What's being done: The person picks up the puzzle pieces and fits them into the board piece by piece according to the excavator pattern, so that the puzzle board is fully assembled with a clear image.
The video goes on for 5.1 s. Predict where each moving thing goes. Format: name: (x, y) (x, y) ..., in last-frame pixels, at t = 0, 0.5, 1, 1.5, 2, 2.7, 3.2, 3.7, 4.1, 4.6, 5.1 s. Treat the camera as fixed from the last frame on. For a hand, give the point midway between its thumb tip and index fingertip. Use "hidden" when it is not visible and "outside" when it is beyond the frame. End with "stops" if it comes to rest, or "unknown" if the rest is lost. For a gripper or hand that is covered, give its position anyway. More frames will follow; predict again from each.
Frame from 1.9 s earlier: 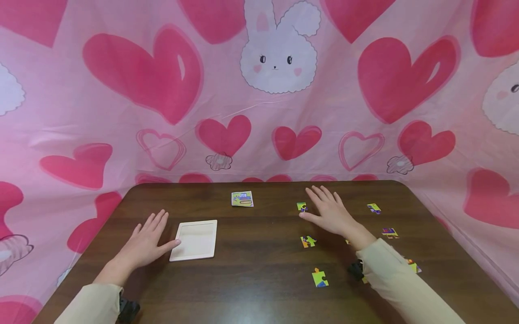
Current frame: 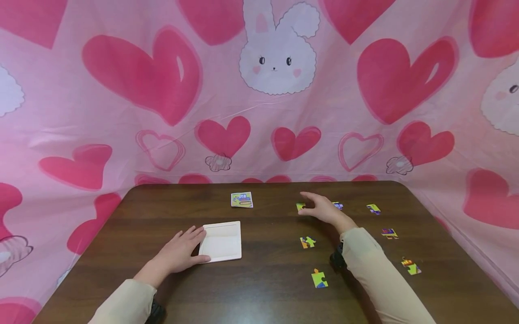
white square puzzle board: (221, 242) (245, 245) (257, 249) stops
green corner puzzle piece with blue tab: (301, 207) (301, 207) (301, 207) (301, 208) (300, 208) (280, 200) (256, 216) (246, 239) stops
left hand: (207, 248) (231, 252) (244, 256) stops
right hand: (300, 204) (301, 206) (304, 208) (303, 209) (304, 210) (283, 202) (258, 219) (248, 240) (247, 243) (247, 243) (252, 229)

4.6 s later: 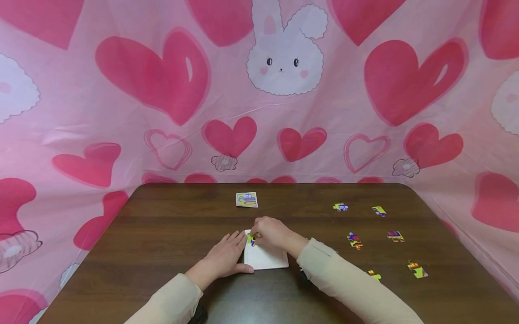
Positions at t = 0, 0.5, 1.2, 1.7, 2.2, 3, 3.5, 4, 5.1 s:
puzzle piece with purple cab window: (341, 207) (341, 207) (341, 207) (341, 207) (340, 207) (341, 208) (341, 203) (324, 195) (267, 231)
right hand: (252, 243) (257, 229) (306, 192) (334, 195) (343, 203) (346, 212) (346, 206) (328, 197) (268, 235)

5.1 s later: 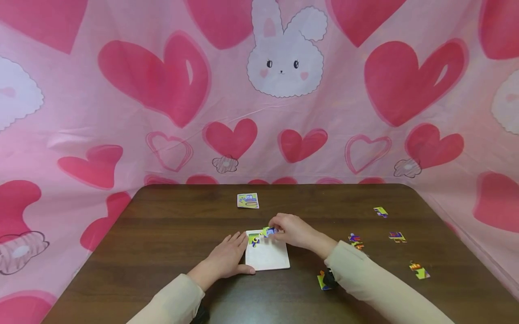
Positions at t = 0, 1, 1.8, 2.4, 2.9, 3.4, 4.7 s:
right hand: (269, 236) (265, 247) (273, 226) (340, 186) (377, 202) (383, 211) (380, 211)

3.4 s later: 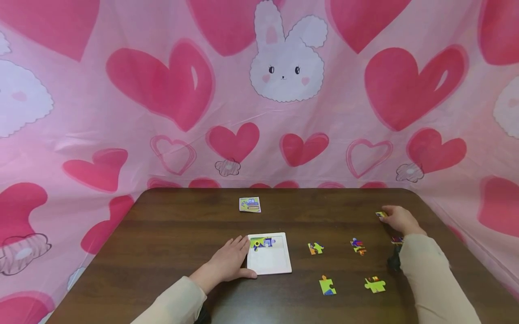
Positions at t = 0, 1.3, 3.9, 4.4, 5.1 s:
green corner puzzle piece with purple edge: (382, 215) (378, 216) (279, 241) stops
right hand: (385, 215) (382, 215) (277, 241) stops

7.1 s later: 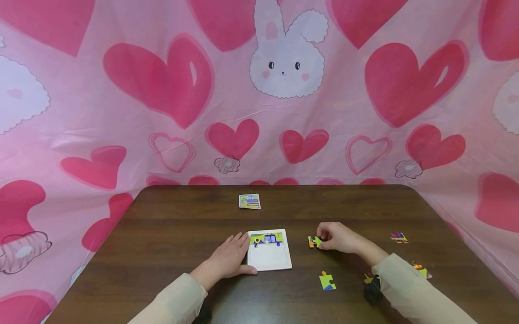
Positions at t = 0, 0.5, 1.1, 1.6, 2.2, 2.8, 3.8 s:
green and orange puzzle piece: (315, 242) (291, 232) (262, 248) stops
right hand: (319, 245) (295, 237) (265, 251) (261, 254) (258, 255) (256, 256) (283, 230)

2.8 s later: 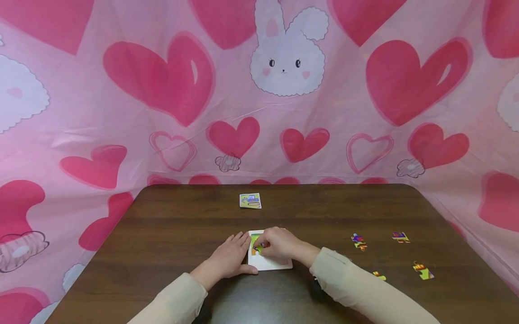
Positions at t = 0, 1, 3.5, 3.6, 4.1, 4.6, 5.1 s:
purple, red and orange puzzle piece: (358, 241) (358, 241) (352, 238) (348, 236) (317, 229) (288, 233) (271, 248)
right hand: (256, 255) (283, 229) (357, 243) (353, 241) (322, 235) (292, 241) (272, 252)

